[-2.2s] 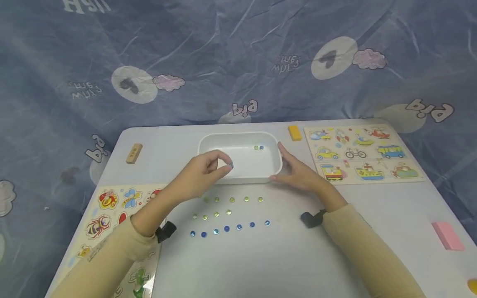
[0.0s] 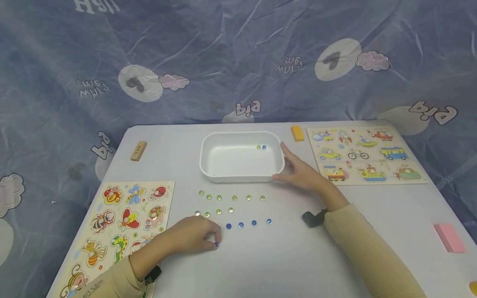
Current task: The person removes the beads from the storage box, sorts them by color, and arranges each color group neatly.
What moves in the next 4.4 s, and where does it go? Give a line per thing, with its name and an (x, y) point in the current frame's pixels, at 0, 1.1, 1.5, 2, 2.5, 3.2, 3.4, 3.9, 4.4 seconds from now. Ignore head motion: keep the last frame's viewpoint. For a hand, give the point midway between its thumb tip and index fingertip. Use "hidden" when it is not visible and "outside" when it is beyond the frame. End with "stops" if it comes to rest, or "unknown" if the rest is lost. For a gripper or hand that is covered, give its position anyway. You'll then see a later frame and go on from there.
blue glass bead: (264, 147) (264, 147) (264, 147) (264, 147) hidden hidden hidden (243, 162) (220, 199)
left hand: (222, 247) (229, 155) (256, 146) (268, 144) (270, 151) (273, 142) (270, 139) (249, 163) (226, 200)

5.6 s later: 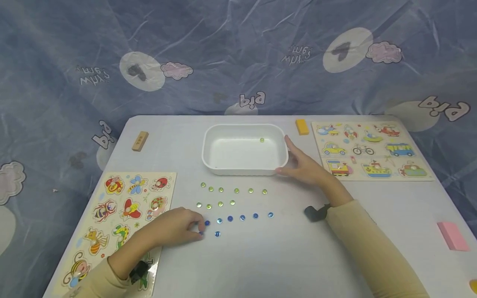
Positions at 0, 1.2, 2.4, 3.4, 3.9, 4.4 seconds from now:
yellow-green glass bead: (262, 140) (262, 140) (262, 140) (266, 134) (250, 173) hidden
left hand: (207, 236) (210, 191) (267, 140) (271, 134) (257, 176) (252, 199)

